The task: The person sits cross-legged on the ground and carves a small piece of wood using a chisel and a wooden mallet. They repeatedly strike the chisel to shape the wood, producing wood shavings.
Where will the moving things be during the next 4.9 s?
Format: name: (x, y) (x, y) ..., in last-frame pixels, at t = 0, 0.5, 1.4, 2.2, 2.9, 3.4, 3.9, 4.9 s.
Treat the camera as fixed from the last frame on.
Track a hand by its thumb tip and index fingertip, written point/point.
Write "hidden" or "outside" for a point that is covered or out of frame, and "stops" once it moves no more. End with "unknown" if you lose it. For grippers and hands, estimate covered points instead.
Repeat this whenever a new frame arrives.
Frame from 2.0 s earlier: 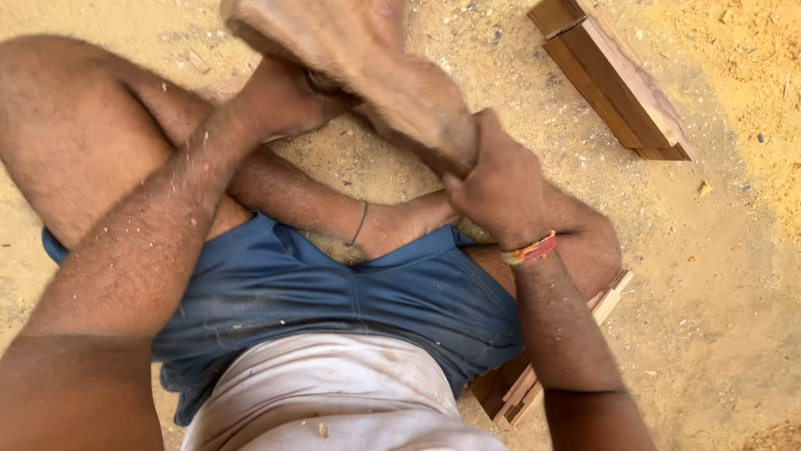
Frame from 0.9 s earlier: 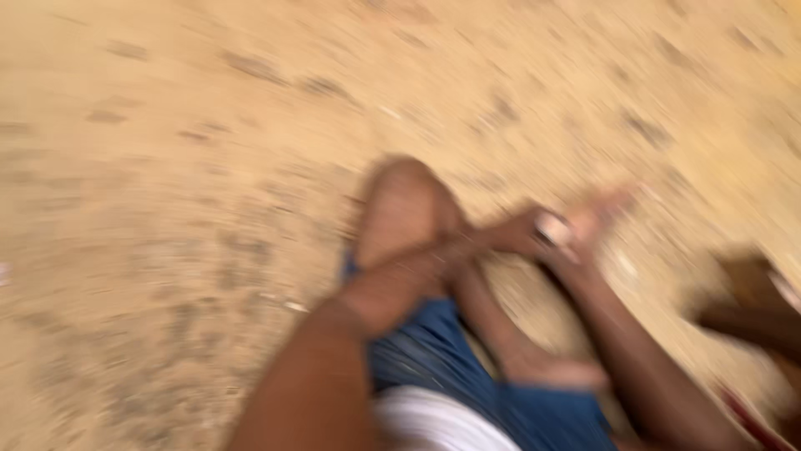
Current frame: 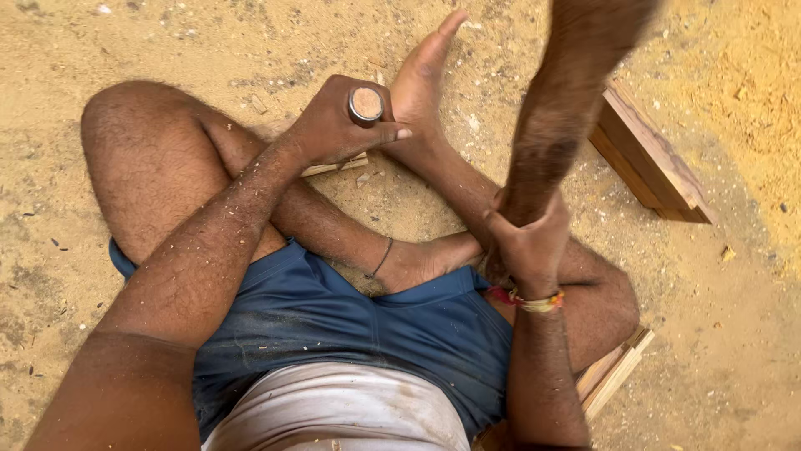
wooden mallet: (553, 119) (429, 130) (516, 121) (483, 134) (477, 131) (481, 173) (476, 103) (476, 103)
wooden-handled chisel: (360, 110) (353, 123) (313, 86) (345, 89) (290, 37) (333, 69) (357, 66) (452, 126)
small notched wood piece: (332, 158) (332, 158) (332, 158) (332, 158) (332, 158) (332, 158) (332, 158) (305, 121)
left hand: (402, 135)/(379, 130) (394, 141)/(386, 115) (348, 60)/(339, 72) (391, 112)/(363, 107) (330, 23)/(317, 36) (376, 61)/(361, 61) outside (322, 72)/(318, 57)
right hand: (492, 207)/(515, 187) (469, 203)/(496, 170) (473, 203)/(505, 167) (464, 215)/(483, 188) (462, 207)/(481, 186) (464, 213)/(476, 195) (406, 195)/(433, 137) (460, 175)/(461, 164)

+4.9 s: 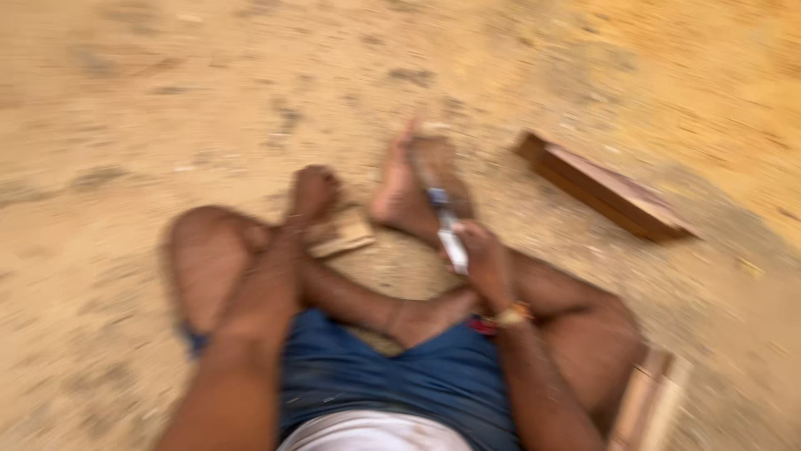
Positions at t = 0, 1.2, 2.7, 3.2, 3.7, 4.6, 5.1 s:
wooden mallet: (448, 185) (448, 185) (454, 210) (468, 160) (453, 151) (391, 110) (331, 91)
wooden-handled chisel: (438, 203) (453, 181) (279, 227) (285, 211) (283, 211) stops
left hand: (344, 197)/(340, 188) (389, 190)/(383, 177) (308, 217)/(305, 215) (313, 205)/(304, 202) (312, 203)/(302, 202) (305, 203)/(295, 200) (307, 206)/(296, 203)
right hand: (453, 236)/(453, 230) (459, 214)/(457, 202) (444, 232)/(477, 188) (448, 221)/(455, 210) (428, 236)/(437, 215) (380, 181)/(381, 137) (319, 164)/(310, 107)

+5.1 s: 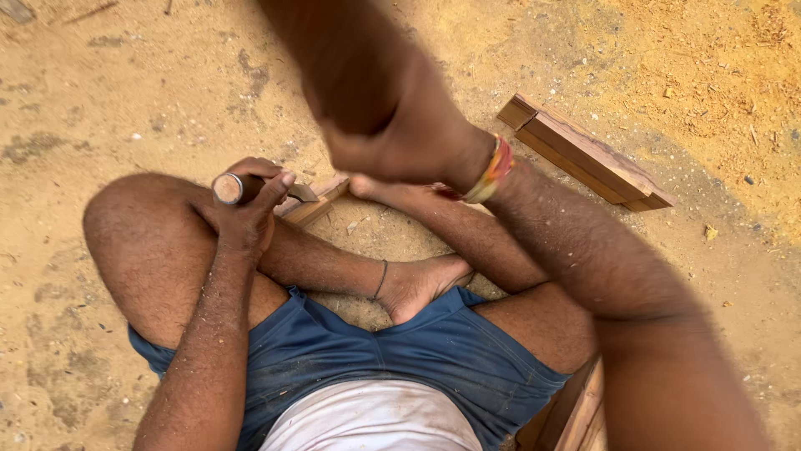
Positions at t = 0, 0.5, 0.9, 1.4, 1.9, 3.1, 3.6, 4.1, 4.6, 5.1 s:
wooden mallet: (338, 56) (403, 35) (301, 142) (270, 132) (334, 97) (369, 125) (318, 91) (304, 83) (311, 108) (320, 130)
wooden-handled chisel: (255, 189) (258, 194) (286, 198) (265, 204) (265, 201) (276, 220) (265, 226) (277, 224) (277, 221) (277, 213)
left hand: (288, 183)/(275, 179) (291, 186)/(279, 182) (293, 187)/(282, 184) (295, 195)/(281, 191) (293, 189)/(279, 184) (300, 204)/(291, 205) (300, 212)/(288, 207) (303, 212)/(295, 211) (304, 210)/(297, 210) (303, 206)/(292, 206)
right hand: (319, 143)/(308, 75) (374, 67)/(379, 10) (365, 133)/(351, 84) (361, 186)/(364, 122) (355, 159)/(365, 100) (380, 198)/(404, 150) (381, 170)/(395, 64) (357, 159)/(363, 59) (374, 143)/(376, 63) (385, 179)/(404, 126)

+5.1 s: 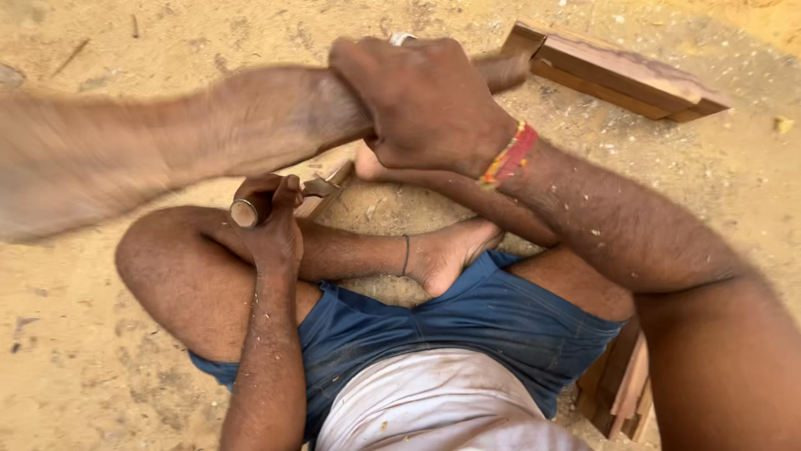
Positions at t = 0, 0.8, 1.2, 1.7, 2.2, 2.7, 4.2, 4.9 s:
wooden mallet: (257, 123) (302, 139) (200, 78) (234, 85) (262, 66) (390, 40) (429, 67) (426, 39)
wooden-handled chisel: (272, 202) (260, 201) (254, 200) (258, 201) (256, 211) (258, 152) (341, 107) (265, 123)
left hand: (297, 187)/(284, 191) (273, 177)/(263, 182) (272, 173)/(264, 183) (276, 170)/(272, 179) (280, 186)/(265, 186) (302, 185)/(274, 112) (387, 89)/(367, 66) (298, 94)/(291, 102)
right hand: (357, 151)/(355, 86) (343, 162)/(309, 94) (303, 133)/outside (348, 116)/(353, 56) (322, 144)/(304, 42) (450, 110)/(460, 56) (472, 125)/(480, 84) (458, 121)/(469, 78)

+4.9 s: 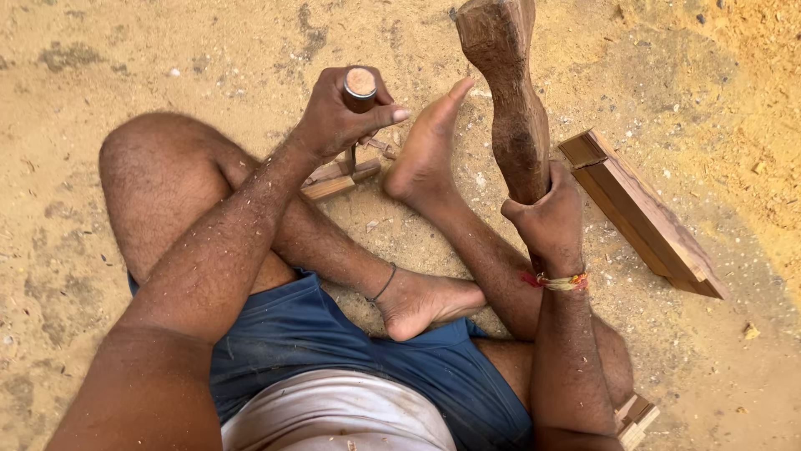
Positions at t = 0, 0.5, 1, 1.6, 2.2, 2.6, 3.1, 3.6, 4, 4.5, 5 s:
wooden mallet: (518, 125) (746, 131) (505, 91) (501, 180) (498, 158) (565, 130) (444, 69) (395, 93) (394, 144) (376, 148) (409, 113)
wooden-handled chisel: (357, 115) (350, 118) (346, 113) (358, 119) (309, 161) (314, 164) (305, 165) (299, 167) stops
left hand: (401, 109)/(388, 111) (394, 125)/(380, 123) (384, 101)/(378, 102) (391, 151)/(393, 105) (349, 160)/(336, 151) (350, 154)/(339, 154) (335, 164)/(324, 167) (325, 153)/(314, 150) (323, 151)/(311, 148) (316, 145)/(307, 143) (319, 149)/(312, 151)
right hand: (509, 203)/(534, 174) (658, 140)/(732, 73) (505, 174)/(534, 139) (486, 212)/(489, 216) (477, 200)/(499, 172) (510, 174)/(527, 111) (473, 143)/(516, 71) (438, 152)/(458, 86) (423, 182)/(426, 92) (423, 186)/(437, 122) (439, 183)/(483, 130)

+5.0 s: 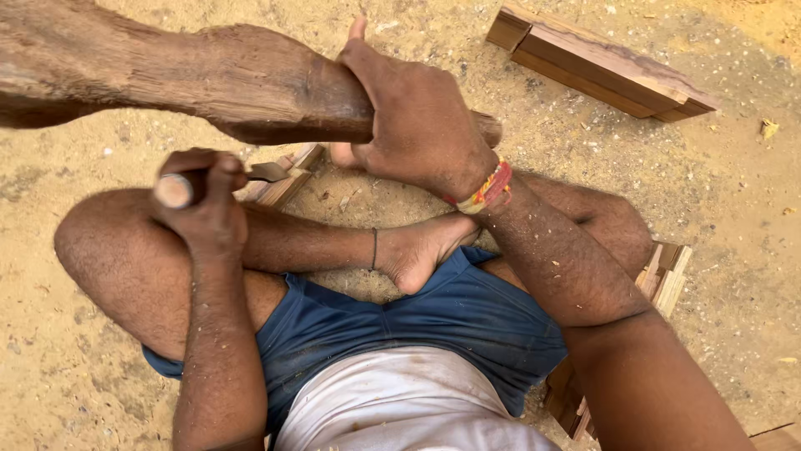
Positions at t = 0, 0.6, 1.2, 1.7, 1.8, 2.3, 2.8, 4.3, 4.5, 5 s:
wooden mallet: (257, 85) (241, 124) (345, 71) (352, 140) (349, 140) (331, 122) (343, 141) (510, 126) stops
wooden-handled chisel: (210, 183) hidden hidden hidden hidden (229, 202) hidden (304, 149) (352, 124) (321, 60)
left hand: (223, 156)/(217, 162) (256, 171)/(237, 162) (251, 175)/(194, 164) (258, 187)/(224, 168) (258, 190)/(224, 172) (236, 176)/(196, 159) (268, 197)/(247, 178) (291, 138)/(292, 128) (332, 143)/(327, 94) (438, 126)/(440, 85)
right hand: (338, 139)/(345, 62) (340, 143)/(309, 81) (340, 139)/(343, 36) (380, 130)/(347, 96) (373, 131)/(342, 90) (358, 131)/(340, 78) (377, 132)/(324, 88) (346, 212)/(331, 142) (394, 164)/(403, 144) (376, 146)/(373, 122)

